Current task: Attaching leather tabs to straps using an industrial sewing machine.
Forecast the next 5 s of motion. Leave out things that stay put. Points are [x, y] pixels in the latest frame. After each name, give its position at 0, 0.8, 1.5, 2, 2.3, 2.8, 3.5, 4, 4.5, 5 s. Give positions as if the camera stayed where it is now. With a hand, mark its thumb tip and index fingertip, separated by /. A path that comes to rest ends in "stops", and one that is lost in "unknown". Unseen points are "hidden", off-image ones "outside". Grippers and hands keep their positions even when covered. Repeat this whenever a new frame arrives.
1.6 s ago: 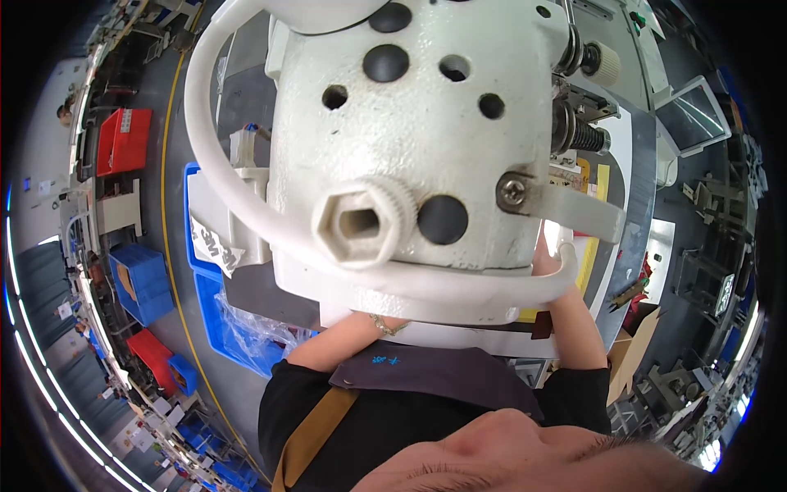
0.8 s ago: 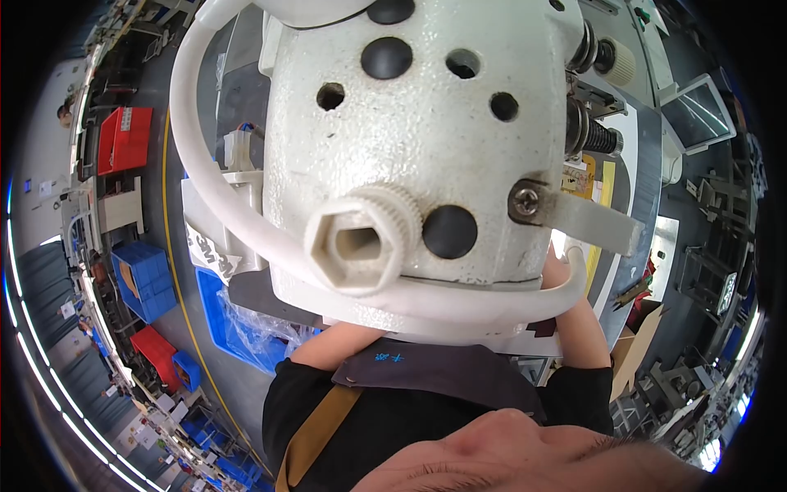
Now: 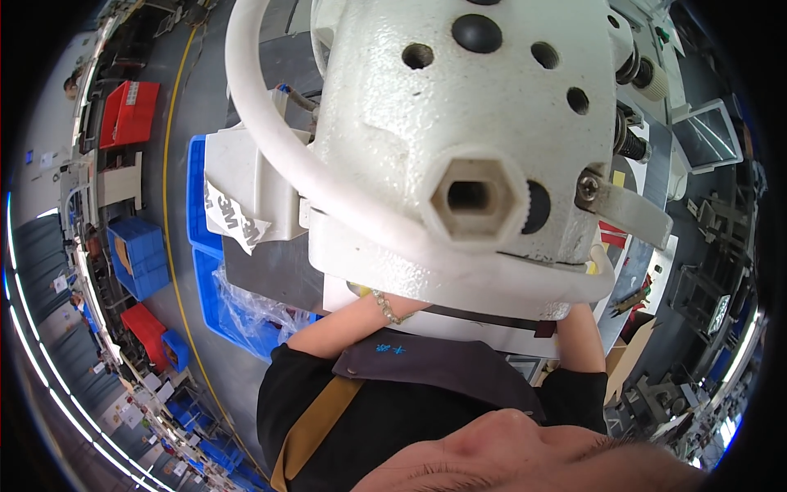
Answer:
red zipper strap with leather tab: [611, 235] [605, 232] [605, 235] [615, 236] [613, 235] [588, 228] [569, 223] [558, 215] [553, 216] [551, 214]
left hand: [442, 280]/[455, 263] [463, 262]/[469, 229] [427, 215]/[434, 193] unknown
right hand: [514, 230]/[513, 208] [501, 237]/[493, 217] [489, 230]/[485, 215] [493, 231]/[489, 218] [495, 232]/[490, 218] [487, 233]/[485, 216] [482, 232]/[481, 214] [477, 222]/[473, 199] stops

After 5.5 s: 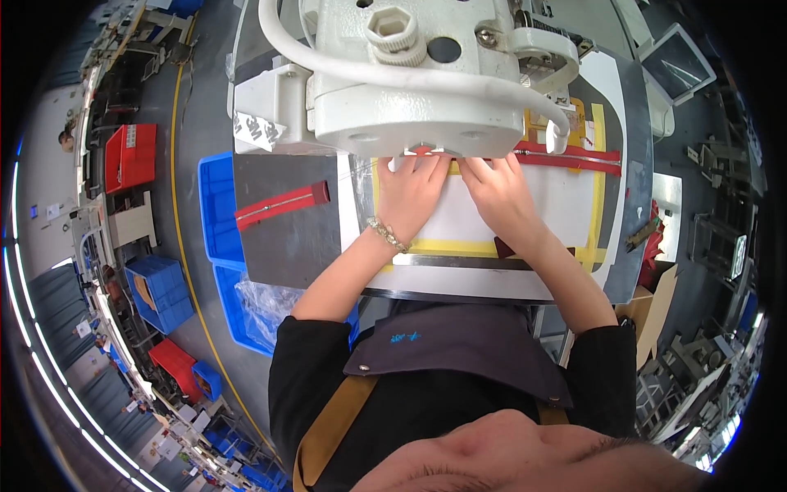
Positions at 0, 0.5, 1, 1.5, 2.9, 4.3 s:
red zipper strap with leather tab: [541, 155] [542, 155] [543, 153] [553, 161] [560, 161] [610, 164]

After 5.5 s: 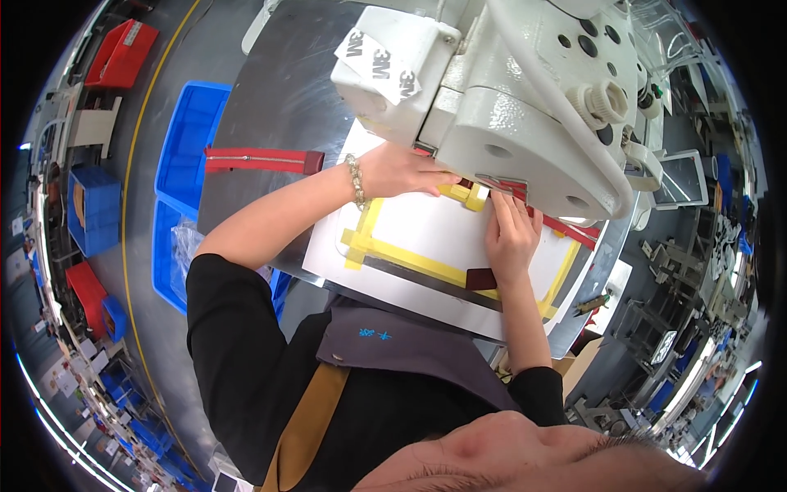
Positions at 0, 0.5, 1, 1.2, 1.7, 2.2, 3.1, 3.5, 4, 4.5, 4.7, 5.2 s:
red zipper strap with leather tab: [551, 221] [546, 218] [548, 225] [571, 235] [586, 243] hidden hidden hidden hidden [582, 232] stops
left hand: [436, 196]/[454, 176] [436, 197]/[454, 177] [443, 220]/[454, 211] [448, 231]/[468, 212] [447, 234]/[469, 210] [448, 232]/[466, 213] stops
right hand: [502, 209]/[498, 192] [503, 209]/[497, 191] [502, 213]/[496, 199] [498, 216]/[493, 199] [500, 219]/[495, 203] [499, 219]/[494, 198] [498, 216]/[499, 197] [505, 224]/[507, 205] [505, 222]/[504, 198] [496, 226]/[487, 199] [499, 224]/[497, 196] [496, 220]/[497, 195]

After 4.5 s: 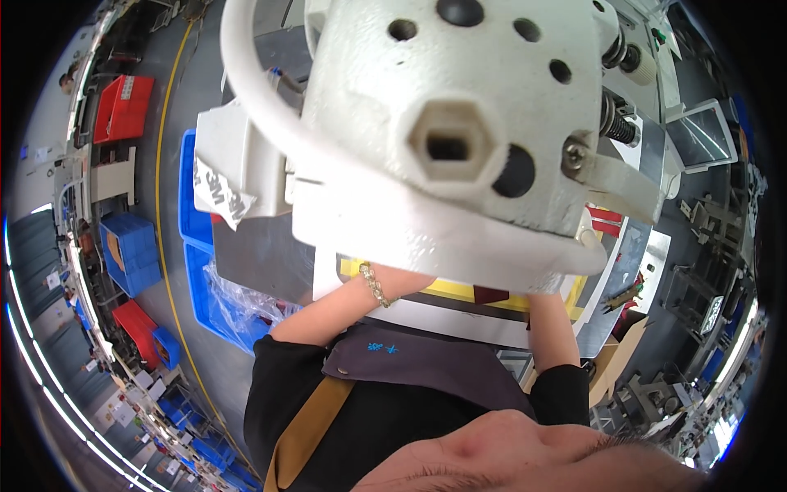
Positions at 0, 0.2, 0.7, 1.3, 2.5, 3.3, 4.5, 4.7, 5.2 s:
right hand: [507, 227]/[490, 200] [509, 225]/[501, 195] [505, 221]/[501, 194] [502, 215]/[497, 194] [511, 220]/[497, 197] [499, 228]/[524, 189] [486, 220]/[477, 205] stops

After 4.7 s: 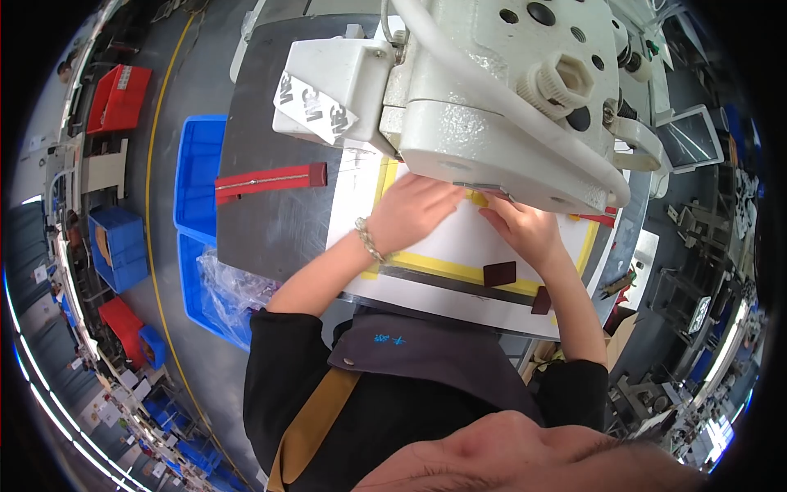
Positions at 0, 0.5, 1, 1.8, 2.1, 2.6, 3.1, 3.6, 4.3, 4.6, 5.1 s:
red zipper strap with leather tab: [593, 216] [602, 218] [611, 219] [575, 210] [561, 202] [552, 197] [550, 197] [550, 200] [547, 195] [546, 193] [548, 181]
left hand: [449, 211]/[460, 196] [430, 192]/[440, 182] [430, 194]/[437, 170] [443, 190]/[473, 182] [439, 190]/[471, 177] [435, 190]/[450, 165] [440, 188]/[451, 164] [440, 188]/[458, 164] [439, 185]/[457, 165] [438, 183]/[457, 164] [424, 166]/[424, 146]
right hand: [489, 208]/[486, 192] [491, 207]/[486, 190] [492, 204]/[486, 190] [493, 206]/[484, 189] [491, 200]/[481, 180] [487, 198]/[481, 186] [486, 197]/[480, 182] [486, 198]/[480, 183] [485, 197]/[481, 182] [485, 198]/[478, 179] [483, 190]/[479, 178]

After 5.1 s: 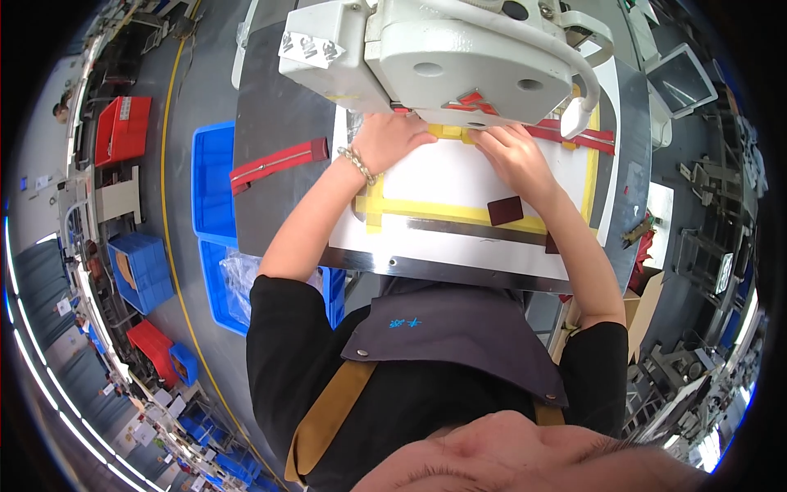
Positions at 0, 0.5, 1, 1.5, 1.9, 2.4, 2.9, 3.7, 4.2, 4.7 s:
red zipper strap with leather tab: [547, 132] [549, 123] [549, 122] [545, 145] [550, 144] [539, 143] [550, 143] [573, 166] [589, 164] [424, 229]
red zipper strap with leather tab: [279, 161] [279, 161] [279, 161] [279, 161] [279, 161] [279, 161] [279, 161] [279, 161] [301, 158] [281, 184]
left hand: [428, 138]/[424, 119] [447, 134]/[437, 111] [445, 139]/[435, 119] [448, 160]/[428, 115] [447, 160]/[427, 116] [447, 162]/[430, 125] [446, 158]/[436, 130] [442, 155]/[438, 135] [453, 154]/[457, 138] [381, 178]/[398, 182]
right hand: [486, 150]/[480, 138] [492, 141]/[490, 131] [491, 143]/[490, 131] [490, 164]/[488, 151] [495, 109]/[506, 82] [506, 129]/[518, 118] [495, 135]/[507, 143] [479, 149]/[485, 151] [510, 168]/[536, 180] [421, 237]/[391, 219]

